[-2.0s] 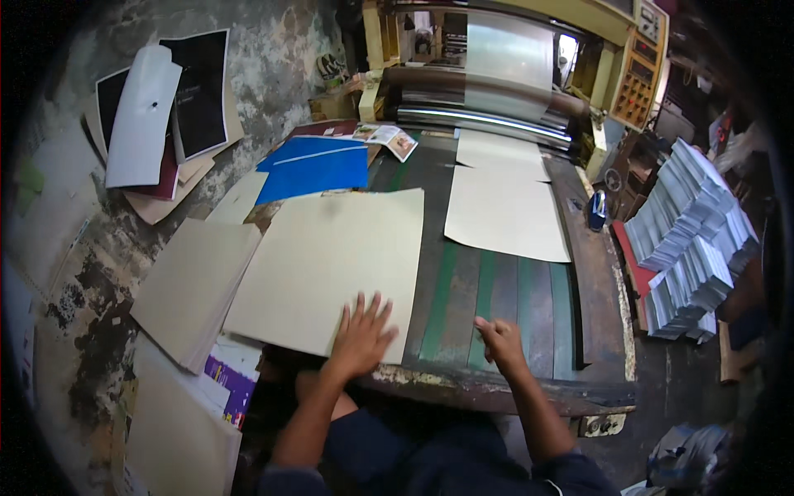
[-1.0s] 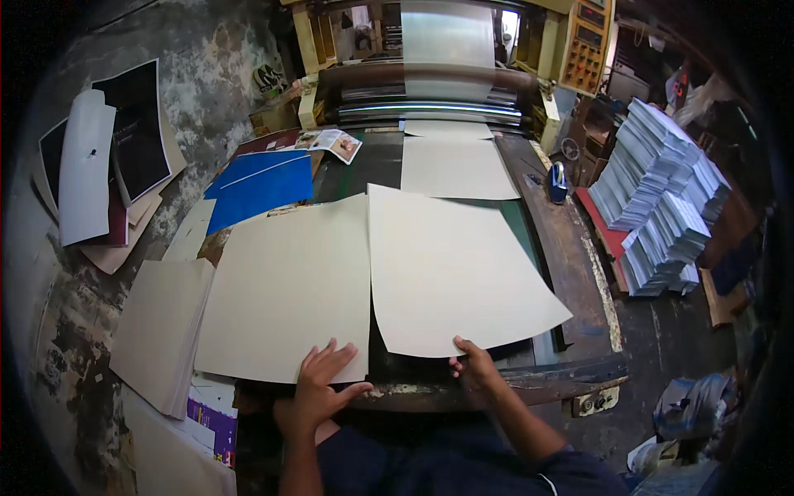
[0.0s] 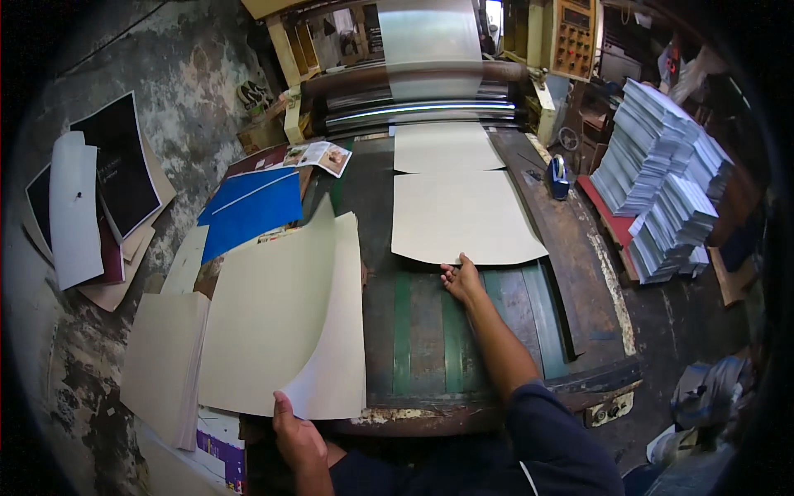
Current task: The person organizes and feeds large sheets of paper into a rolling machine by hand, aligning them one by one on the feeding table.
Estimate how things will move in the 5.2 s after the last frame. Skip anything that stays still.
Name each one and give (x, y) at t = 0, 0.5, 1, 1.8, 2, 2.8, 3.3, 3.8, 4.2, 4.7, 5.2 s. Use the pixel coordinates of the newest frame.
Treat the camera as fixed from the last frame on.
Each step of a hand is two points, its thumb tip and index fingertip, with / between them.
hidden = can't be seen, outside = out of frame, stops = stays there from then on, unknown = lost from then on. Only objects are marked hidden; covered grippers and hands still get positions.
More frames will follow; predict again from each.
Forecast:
large cream paper sheet: (462, 217) (397, 192) (397, 192) (397, 192) (397, 192) (397, 192) (397, 192) (397, 192) hidden hidden hidden
large cream paper sheet: (275, 310) (429, 310) (467, 306) (405, 185) stops
large cream paper sheet: hidden (265, 329) (282, 326) (457, 373) (466, 403) (410, 213) stops
large cream paper sheet: hidden hidden hidden (284, 331) (284, 331) (274, 343) (264, 343) (405, 373) (462, 383) (454, 369) (428, 293)
large cream paper sheet: hidden hidden hidden hidden hidden hidden hidden (249, 349) (249, 349) (275, 338) (384, 350)
left hand: (279, 393)/(299, 382) (382, 427)/(371, 400) (315, 386)/(323, 386) (362, 417)/(349, 388) (342, 413)/(341, 389) (331, 395)/(323, 375) (285, 392)/(295, 388) (372, 442)/(375, 437) (362, 414)/(348, 392) (344, 402)/(345, 391) (394, 450)/(396, 444)
right hand: (465, 252)/(451, 261) (449, 378)/(445, 383) (460, 348)/(449, 357) (480, 418)/(469, 422) (479, 442)/(465, 446) (489, 379)/(474, 377) (487, 386)/(473, 381) (491, 387)/(478, 380) (488, 417)/(477, 424) (496, 391)/(479, 399) (508, 390)/(485, 385)

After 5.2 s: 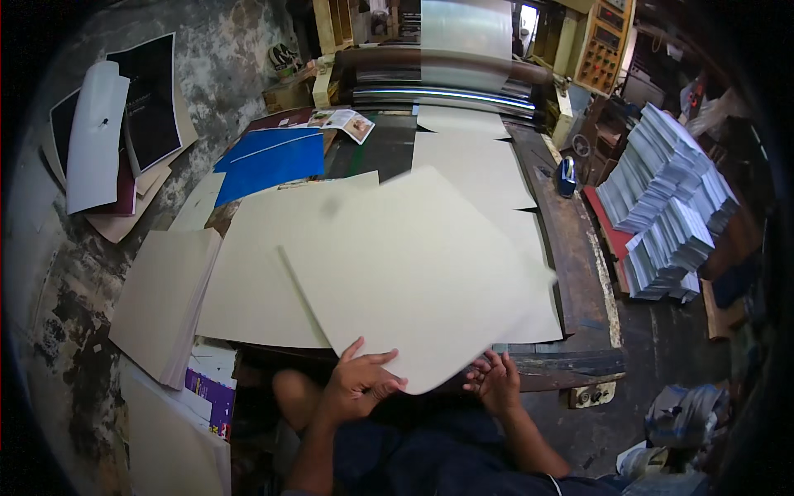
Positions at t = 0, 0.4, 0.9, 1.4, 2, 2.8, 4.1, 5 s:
large cream paper sheet: (412, 275) (464, 309) (481, 330) (476, 328) (461, 117) stops
large cream paper sheet: (254, 267) (254, 267) (254, 267) (302, 265) (300, 263) (283, 268) (474, 309) (455, 173)
large cream paper sheet: hidden hidden hidden hidden hidden hidden (295, 262) (373, 251)
left hand: (400, 388)/(401, 384) (380, 338)/(367, 301) (369, 342)/(346, 302) (348, 320)/(346, 299) (358, 324)/(354, 312) unknown
right hand: (506, 353)/(483, 348) (497, 371)/(487, 374) (493, 395)/(478, 402) (487, 390)/(472, 397) (487, 349)/(474, 349) outside (450, 374)/(438, 379) (483, 296)/(457, 305)

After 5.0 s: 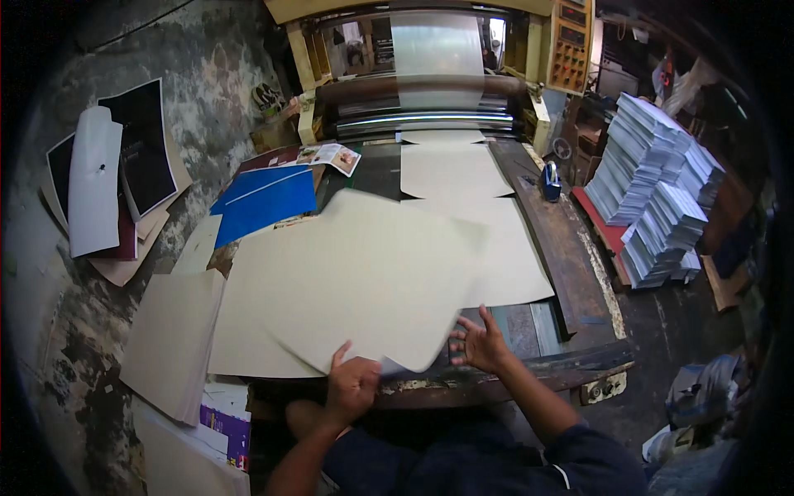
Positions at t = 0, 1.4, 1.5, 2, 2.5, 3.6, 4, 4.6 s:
large cream paper sheet: (372, 279) (430, 165) stops
large cream paper sheet: (248, 310) (248, 310) (248, 310) (248, 310) (304, 298) (477, 300) (473, 269) (439, 192)
large cream paper sheet: hidden hidden hidden hidden hidden (306, 294) (297, 290) (459, 312)
left hand: (374, 363)/(373, 371) outside outside (377, 360)/(365, 331) (346, 351)/(349, 345) (360, 353)/(360, 351) (322, 347)/(341, 349) (385, 383)/(369, 350)
right hand: (482, 309)/(459, 322) (502, 361)/(491, 361) (507, 360)/(492, 360) (533, 484)/(495, 476) (455, 400)/(442, 388) (486, 353)/(470, 363) (490, 321)/(475, 326) (494, 378)/(489, 386)

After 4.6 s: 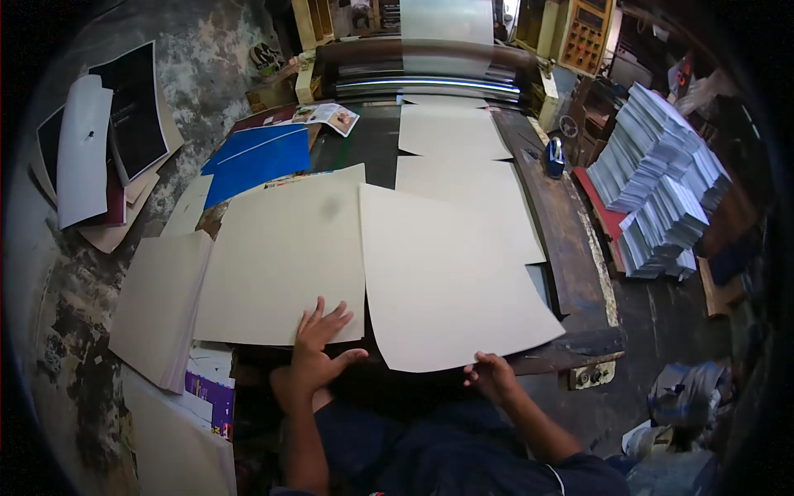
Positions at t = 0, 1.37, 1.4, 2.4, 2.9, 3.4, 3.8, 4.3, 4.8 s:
large cream paper sheet: (447, 283) (450, 203) stops
large cream paper sheet: (285, 258) (441, 296) (443, 294) (436, 288) (464, 300) (468, 264) (459, 237) (453, 111) (453, 111)
large cream paper sheet: hidden (271, 266) (271, 266) (295, 257) (298, 241) (294, 255) (254, 275) (380, 256) (469, 303)
large cream paper sheet: hidden hidden hidden hidden hidden hidden hidden (241, 278) (291, 258)
left hand: (366, 354)/(351, 319) (386, 373)/(379, 365) (380, 363)/(367, 348) (326, 310)/(322, 313) (311, 296)/(292, 287) (344, 342)/(331, 330) (303, 318)/(317, 322) (366, 348)/(362, 344) (342, 344)/(337, 321)
right hand: (479, 354)/(474, 361) (501, 345)/(490, 348) (501, 349)/(492, 353) (496, 359)/(485, 367) (488, 371)/(469, 381) (496, 317)/(477, 326) (493, 289)/(482, 290) (478, 303)/(459, 302) (471, 371)/(458, 377)

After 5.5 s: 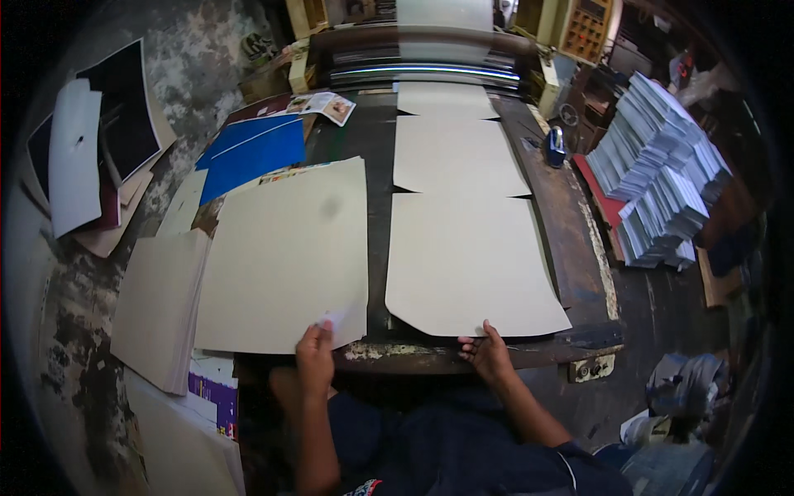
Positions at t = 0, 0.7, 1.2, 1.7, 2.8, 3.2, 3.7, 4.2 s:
large cream paper sheet: (469, 263) (452, 193) stops
large cream paper sheet: (288, 260) (449, 273) (467, 302) (469, 307) (472, 226) (453, 93) stops
large cream paper sheet: hidden (280, 262) (285, 260) (284, 269) (305, 263) (312, 250) (458, 273) (480, 288)
left hand: (319, 319)/(325, 317) (386, 361)/(374, 333) (355, 346)/(345, 324) (338, 334)/(339, 336) (337, 344)/(329, 337) (319, 339)/(323, 336) (361, 360)/(345, 324) (326, 331)/(329, 322)
right hand: (487, 321)/(468, 329) (493, 331)/(484, 333) (488, 361)/(478, 366) (486, 366)/(474, 371) (476, 286)/(473, 283) (472, 297)/(456, 291) (467, 337)/(456, 341) (465, 355)/(451, 359)

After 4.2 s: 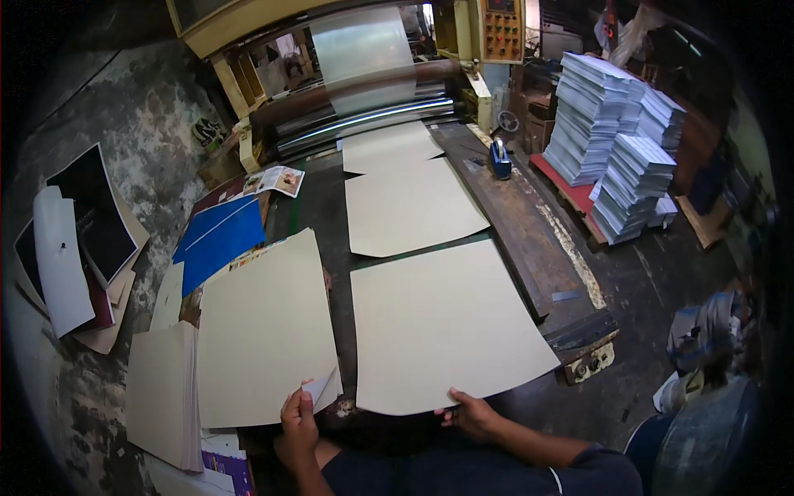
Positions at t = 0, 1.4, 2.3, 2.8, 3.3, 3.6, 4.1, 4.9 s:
large cream paper sheet: (440, 325) (321, 193) stops
large cream paper sheet: (264, 332) (447, 327) (450, 311) (419, 279) (304, 235) stops
large cream paper sheet: hidden (276, 332) (268, 332) (261, 334) (375, 309) (422, 330) (442, 341) (428, 290)
large cream paper sheet: hidden hidden hidden hidden (230, 355) (230, 355) (255, 343) (246, 342)
left hand: (309, 394)/(312, 386) (340, 412)/(319, 383) (317, 387)/(313, 377) (313, 389)/(313, 385) (375, 426)/(368, 409) (356, 417)/(332, 386) (331, 399)/(321, 386) (300, 388)/(303, 380)
right hand: (452, 389)/(441, 396) (453, 389)/(442, 395) (462, 366)/(449, 375) (456, 327)/(447, 329) (457, 344)/(443, 340) (470, 378)/(463, 381) (473, 398)/(462, 404) (473, 346)/(462, 348)

